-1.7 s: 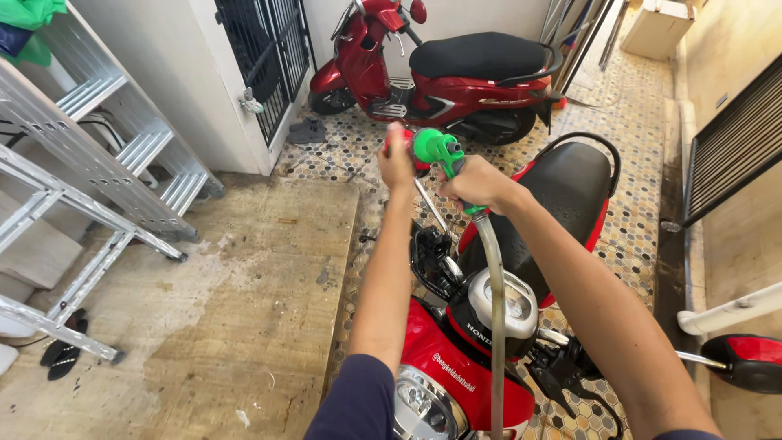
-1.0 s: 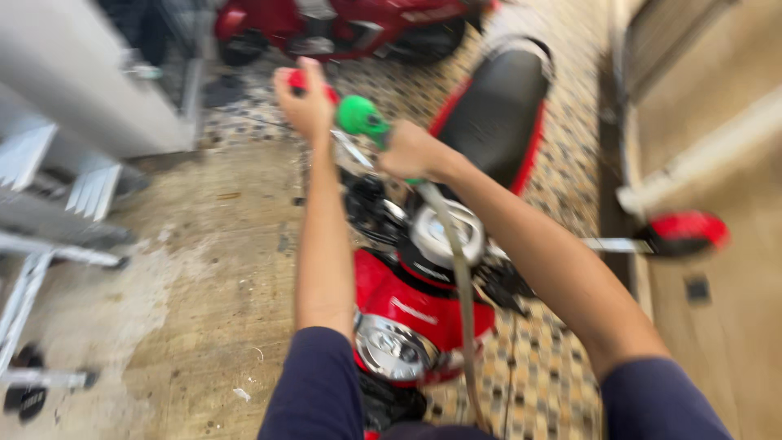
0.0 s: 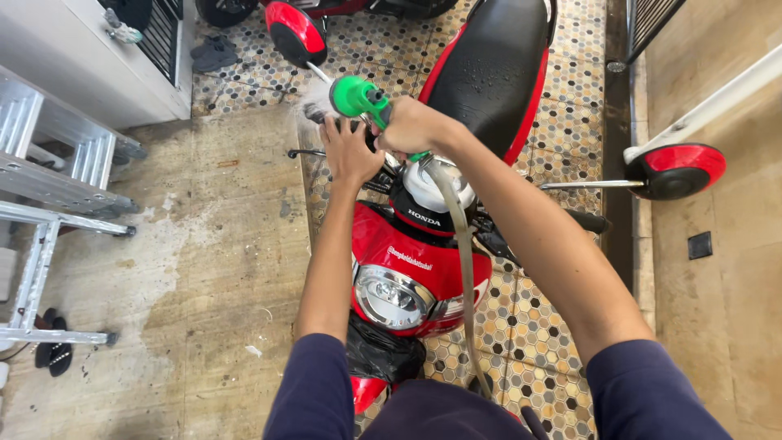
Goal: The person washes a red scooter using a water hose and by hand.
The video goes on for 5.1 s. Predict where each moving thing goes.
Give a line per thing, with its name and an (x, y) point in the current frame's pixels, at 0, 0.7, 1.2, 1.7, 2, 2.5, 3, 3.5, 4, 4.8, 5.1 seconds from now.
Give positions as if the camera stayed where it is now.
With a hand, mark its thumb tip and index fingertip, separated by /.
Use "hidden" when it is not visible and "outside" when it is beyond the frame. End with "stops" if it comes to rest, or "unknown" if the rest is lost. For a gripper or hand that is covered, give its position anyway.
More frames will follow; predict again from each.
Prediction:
water hose with green spray nozzle: (360, 100) (475, 223) (493, 257) (449, 230) (519, 274) (520, 296) (533, 295) (493, 293) (428, 252) (399, 233) (456, 251)
left hand: (379, 143)/(364, 125) (402, 205)/(394, 178) (433, 254)/(395, 219) (446, 264)/(401, 218) (441, 264)/(403, 219) (508, 357)/(479, 315) (541, 366)/(532, 366) (495, 355)/(474, 324) (422, 274)/(373, 227) (378, 240)/(353, 239) (411, 255)/(381, 239)
right hand: (380, 144)/(380, 138) (490, 263)/(486, 260) (502, 292)/(499, 291) (458, 268)/(461, 261) (517, 316)/(520, 318) (517, 337)/(514, 326) (510, 351)/(517, 334) (498, 329)/(499, 321) (444, 284)/(447, 277) (413, 272)/(411, 254) (462, 292)/(465, 285)

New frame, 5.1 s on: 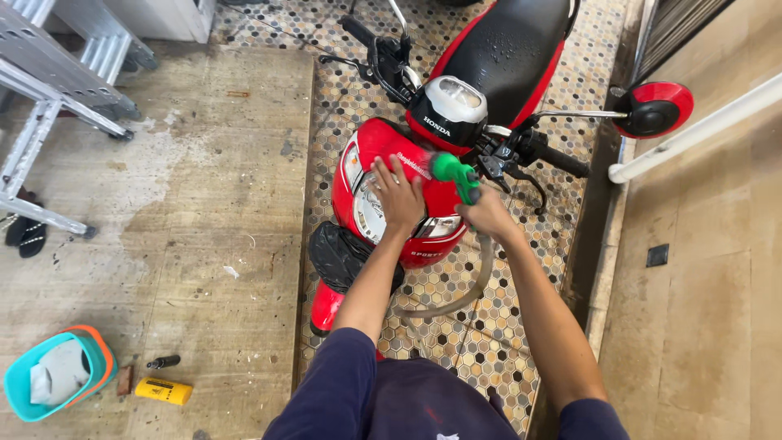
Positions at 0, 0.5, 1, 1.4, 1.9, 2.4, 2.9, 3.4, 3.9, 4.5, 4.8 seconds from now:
water hose with green spray nozzle: (456, 172) (473, 234) (443, 239) (486, 233) (442, 289) (436, 237) (411, 239) (465, 252) (427, 298) (420, 355) (432, 394)
left hand: (413, 177)/(389, 156) (445, 248)/(442, 219) (478, 299)/(487, 316) (420, 359)/(413, 357) (369, 370)/(366, 364) (329, 372)/(327, 374) (347, 392)/(337, 386) (379, 390)/(371, 389) (355, 439)/(350, 437) outside outside
right hand: (453, 210)/(457, 206) (470, 266)/(471, 259) (450, 271)/(452, 268) (495, 278)/(491, 272) (447, 332)/(451, 318) (428, 285)/(430, 275) (415, 279)/(420, 262) (468, 297)/(468, 287) (431, 328)/(427, 324) (421, 386)/(422, 388) (430, 430)/(427, 426)

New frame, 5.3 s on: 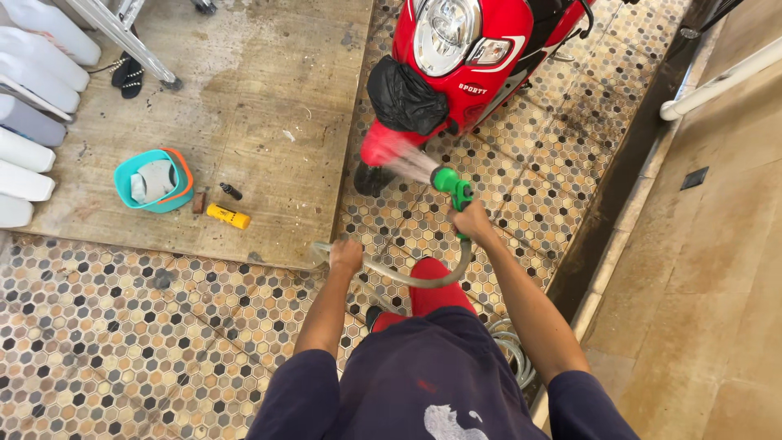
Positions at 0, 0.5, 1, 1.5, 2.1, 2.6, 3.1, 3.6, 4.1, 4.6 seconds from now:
water hose with green spray nozzle: (453, 187) (485, 182) (511, 163) (501, 156) (474, 157) (471, 159) (473, 160) (451, 170) (424, 185) (444, 176)
left hand: (354, 257)/(355, 260) (369, 254)/(368, 256) (431, 259)/(427, 255) (424, 241)/(418, 239) (404, 223)/(400, 219) (412, 220)/(408, 216) (425, 220)/(419, 216) (445, 238)/(436, 239) (431, 247)/(424, 243) (445, 247)/(441, 242)
right hand: (449, 210)/(447, 208) (480, 206)/(476, 206) (511, 185)/(508, 185) (496, 180)/(496, 179) (467, 177)/(467, 176) (459, 174)/(460, 173) (463, 173)/(461, 177) (449, 187)/(449, 187) (428, 202)/(428, 202) (444, 193)/(445, 191)

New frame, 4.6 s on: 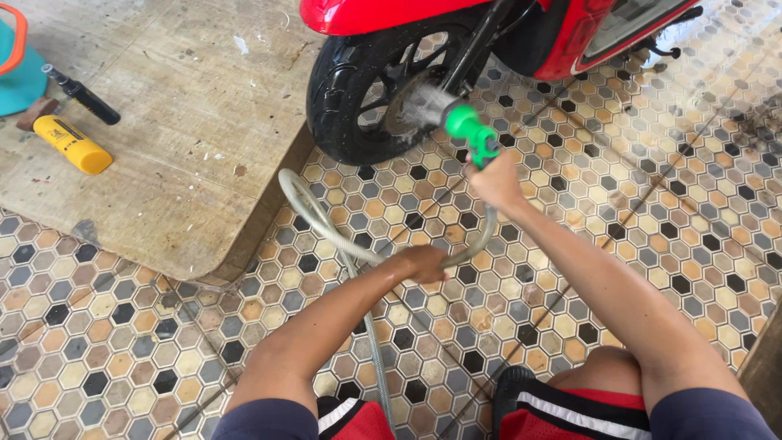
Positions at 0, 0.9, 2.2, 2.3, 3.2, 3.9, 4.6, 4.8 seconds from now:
water hose with green spray nozzle: (472, 132) (424, 124) (420, 116) (419, 142) (519, 111) (495, 126) (541, 107) (549, 109)
left hand: (446, 283)/(444, 273) (368, 141)/(335, 102) (354, 165)/(349, 123) (360, 172)/(356, 132) (456, 146)/(450, 103) (456, 143)/(449, 117) (458, 162)/(460, 142) (479, 174)/(482, 163)
right hand: (464, 166)/(467, 165) (430, 155)/(431, 151) (429, 144)/(425, 140) (431, 165)/(428, 161) (511, 144)/(508, 138) (493, 161)/(492, 158) (527, 144)/(524, 136) (531, 150)/(528, 143)

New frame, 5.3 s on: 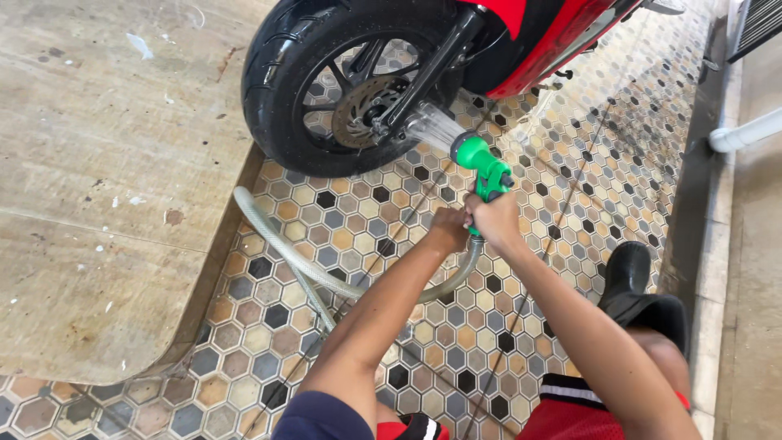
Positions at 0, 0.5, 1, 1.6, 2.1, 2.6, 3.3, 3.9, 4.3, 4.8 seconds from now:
water hose with green spray nozzle: (483, 164) (583, 137) (579, 110) (478, 182) (429, 111) (437, 127) (416, 133) (439, 142) (464, 142) (491, 177)
red scooter's black front wheel: (354, 92) (354, 92) (354, 92) (354, 92) (354, 92) (354, 92) (365, 89) (363, 100) (352, 151) (360, 184)
left hand: (467, 237)/(468, 226) (509, 209)/(513, 198) (497, 173)/(500, 143) (373, 248)/(370, 241) (325, 156)/(296, 119) (291, 126)/(231, 91) (336, 145)/(293, 110) (358, 155)/(339, 126) (395, 180)/(375, 148) (419, 191)/(389, 153)
right hand: (470, 200)/(467, 194) (548, 166)/(546, 166) (559, 153)/(561, 148) (492, 213)/(488, 206) (435, 156)/(433, 145) (442, 164)/(434, 156) (427, 171)/(418, 167) (449, 183)/(442, 181) (466, 184)/(461, 177) (501, 219)/(496, 218)

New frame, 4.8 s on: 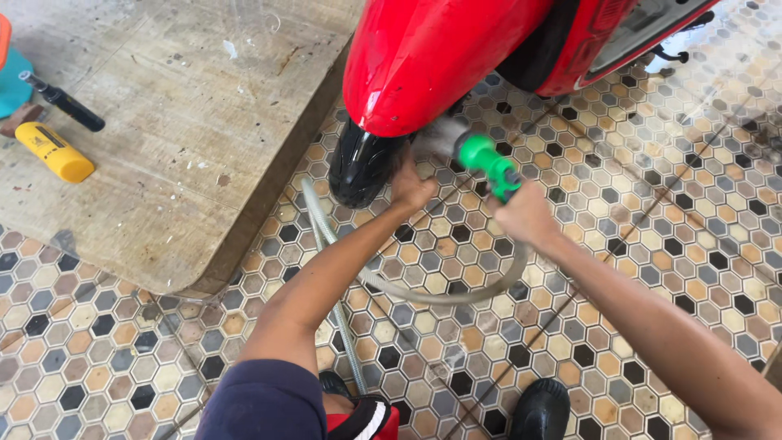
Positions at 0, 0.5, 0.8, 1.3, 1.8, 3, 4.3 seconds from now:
water hose with green spray nozzle: (489, 164) (465, 185) (501, 154) (581, 103) (569, 101) hidden hidden
left hand: (435, 179)/(407, 140) (451, 191)/(420, 145) (445, 221)/(441, 214) (404, 286)/(388, 265) (241, 305)/(245, 301) unknown
right hand: (494, 209)/(494, 208) (473, 213)/(475, 215) (489, 193)/(492, 198) (577, 159)/(560, 141) (628, 121)/(577, 98) unknown

